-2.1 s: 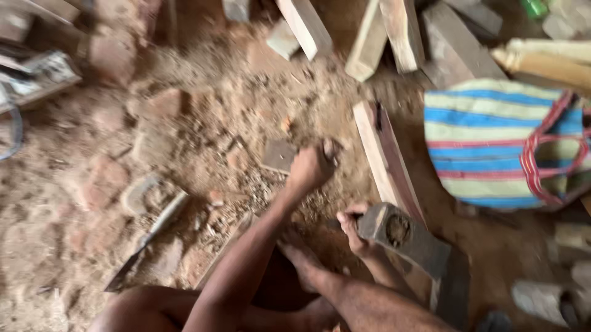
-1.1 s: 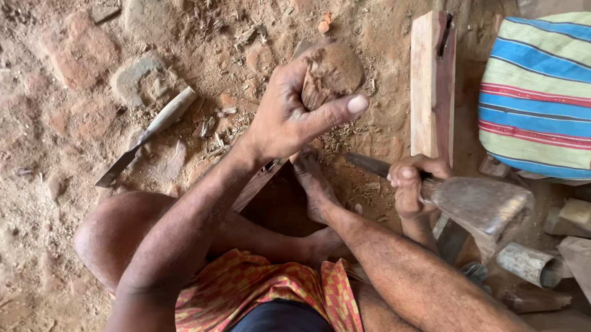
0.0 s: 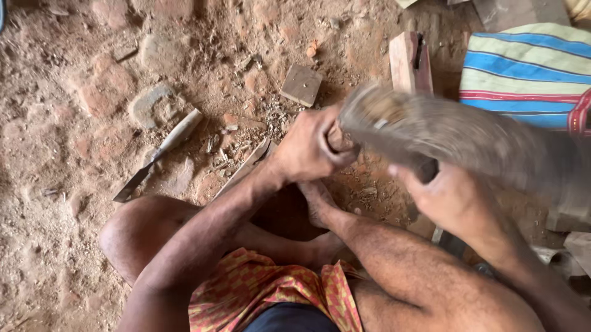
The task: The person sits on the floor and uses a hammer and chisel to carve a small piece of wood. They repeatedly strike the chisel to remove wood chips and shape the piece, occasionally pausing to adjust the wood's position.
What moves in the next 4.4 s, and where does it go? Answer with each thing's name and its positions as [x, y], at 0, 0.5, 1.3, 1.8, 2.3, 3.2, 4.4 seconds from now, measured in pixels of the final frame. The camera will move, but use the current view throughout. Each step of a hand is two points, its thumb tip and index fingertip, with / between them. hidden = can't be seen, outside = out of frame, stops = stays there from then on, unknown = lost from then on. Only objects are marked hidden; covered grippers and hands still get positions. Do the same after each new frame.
chisel with battered brown wooden handle: [339, 136] [360, 113] [347, 130] [287, 201] [331, 140] [328, 126] [348, 134]
adze-style hammer with dark handle: [429, 143] hidden hidden [426, 142] [434, 162] [443, 177] [510, 178]
left hand: [352, 150]/[352, 106] [365, 130]/[366, 100] [355, 151]/[360, 122] [307, 193]/[306, 183] [357, 127]/[364, 84] [332, 144]/[336, 110] [354, 150]/[358, 116]
right hand: [452, 159]/[445, 162] [303, 174]/[302, 161] [288, 180]/[286, 178] [374, 145]/[382, 142] [392, 142]/[400, 142] [395, 156]/[407, 154] [313, 172]/[311, 166]

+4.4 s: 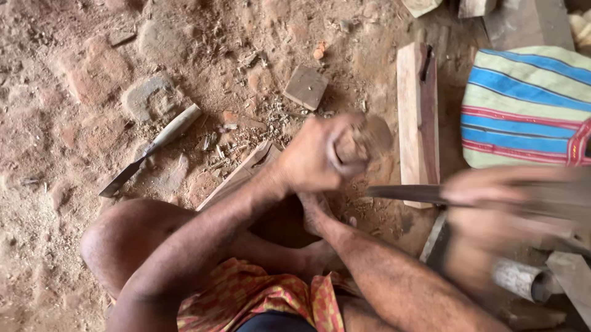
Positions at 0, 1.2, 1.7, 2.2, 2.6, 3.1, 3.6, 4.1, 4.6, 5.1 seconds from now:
chisel with battered brown wooden handle: [355, 143] [348, 147] [263, 231] [366, 85] [329, 123] [340, 108] [354, 131] [366, 129] [363, 125] [349, 131]
adze-style hammer with dark handle: [508, 198] [435, 130] [499, 198] [429, 175] [431, 180] [451, 185] [448, 185] [576, 168] [480, 138] [419, 119]
left hand: [359, 160]/[367, 125] [360, 170]/[368, 130] [295, 245]/[302, 219] [383, 102]/[379, 82] [353, 153]/[355, 126] [363, 136]/[356, 127] [366, 155]/[371, 124] [369, 153]/[376, 127] [366, 145]/[370, 124] [352, 151]/[358, 132]
right hand: [311, 176]/[309, 169] [397, 160]/[412, 168] [458, 181]/[487, 174] [388, 157]/[403, 152] [388, 163]/[400, 160] [409, 165]/[419, 165] [402, 170]/[412, 166] [488, 151]/[476, 167] [411, 154]/[421, 136] [379, 151]/[394, 132]

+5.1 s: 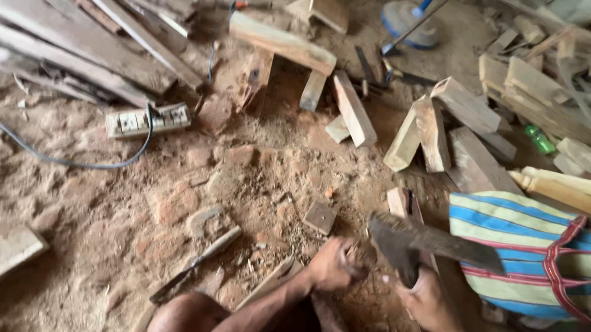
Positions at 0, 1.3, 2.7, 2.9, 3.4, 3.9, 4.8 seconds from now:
chisel with battered brown wooden handle: [356, 256] [360, 225] [206, 298] [258, 262] [257, 243] [343, 237] [369, 245]
adze-style hammer with dark handle: [411, 249] [400, 296] [415, 280] [415, 280] [414, 296] [428, 321] [443, 316]
left hand: [361, 273]/[364, 258] [359, 229]/[352, 222] [271, 286]/[269, 237] [273, 281]/[263, 239] [305, 247]/[293, 228] [359, 259]/[360, 235] [384, 265]/[378, 231]
right hand: [383, 276]/[394, 260] [367, 277]/[370, 279] [374, 269]/[377, 270] [372, 268]/[375, 270] [370, 281]/[373, 284] [377, 302]/[381, 297] [399, 303]/[401, 300]

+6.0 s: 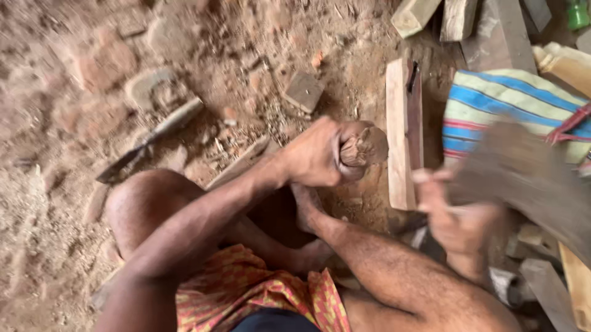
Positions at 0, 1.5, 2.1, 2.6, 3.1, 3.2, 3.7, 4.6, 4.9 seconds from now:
chisel with battered brown wooden handle: [358, 148] [344, 148] [326, 159] [361, 97] [314, 110] [320, 115] [367, 118] [357, 88] [374, 108]
adze-style hammer with dark handle: [499, 180] [415, 148] [417, 171] [411, 182] [418, 185] [422, 181] [435, 189] [444, 193] [444, 192]
left hand: [357, 167]/[376, 132] [342, 173]/[350, 140] [355, 152]/[353, 147] [360, 112]/[359, 96] [336, 124]/[336, 98] [333, 133]/[330, 106] [383, 150]/[376, 96] [380, 113]/[383, 74] [377, 134]/[384, 95]
right hand: [343, 177]/[341, 177] [382, 175]/[393, 167] [374, 157]/[386, 154] [373, 165]/[385, 161] [377, 166]/[388, 164] [381, 163]/[391, 161] [393, 169]/[403, 166] [399, 175]/[409, 174] [399, 179]/[405, 177]

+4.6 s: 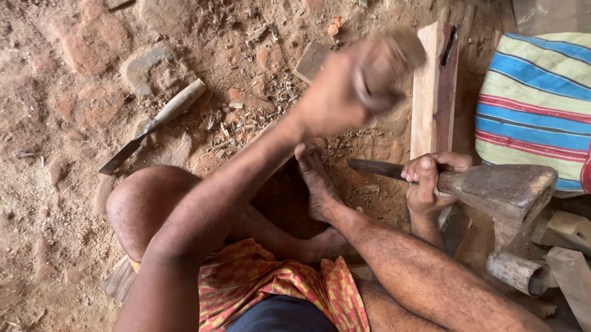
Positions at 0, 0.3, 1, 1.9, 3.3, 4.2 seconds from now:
chisel with battered brown wooden handle: [383, 66] [402, 89] [390, 108] [374, 110] [370, 97] [375, 70]
adze-style hammer with dark handle: [476, 185] [475, 182] hidden [445, 106] [446, 165] [442, 163]
left hand: [410, 97]/[417, 49] [404, 120]/[415, 73] [383, 135]/[397, 93] [377, 139]/[376, 102] [391, 101]/[398, 75] [388, 75]/[403, 65]
right hand: [425, 163]/[436, 162] [424, 165]/[431, 163] [301, 155]/[285, 145] [335, 197]/[329, 164] [402, 148]/[419, 150] [391, 143]/[408, 143]

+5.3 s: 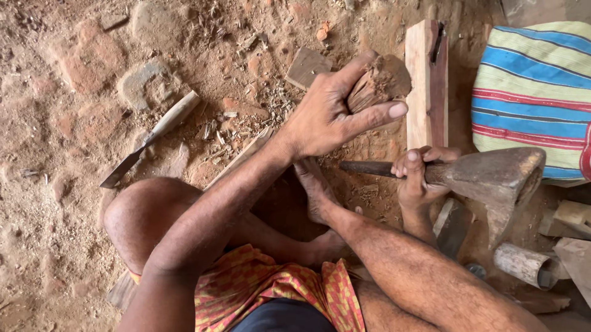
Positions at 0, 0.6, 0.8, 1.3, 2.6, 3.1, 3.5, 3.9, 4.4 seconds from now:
chisel with battered brown wooden handle: [374, 88] [387, 87] [394, 106] [375, 108] [375, 112] [348, 145] [320, 193] [363, 80] [354, 84]
adze-style hammer with dark handle: [466, 175] [478, 179] [513, 192] [451, 104] [554, 139] [456, 171] [435, 170] [438, 182] [435, 188]
left hand: [384, 117]/[377, 62] [386, 109]/[401, 70] [379, 131]/[394, 97] [372, 132]/[387, 89] [350, 134]/[364, 95] [352, 160]/[357, 118] [347, 176]/[357, 151] [370, 90]/[365, 57] [364, 79]/[359, 75]
right hand: [413, 155]/[428, 156] [428, 161]/[435, 160] [408, 156]/[416, 152] [402, 152]/[419, 150] [297, 156]/[294, 143] [385, 161]/[392, 158] [384, 151]/[399, 152] [390, 155]/[408, 157] [379, 165]/[397, 166]

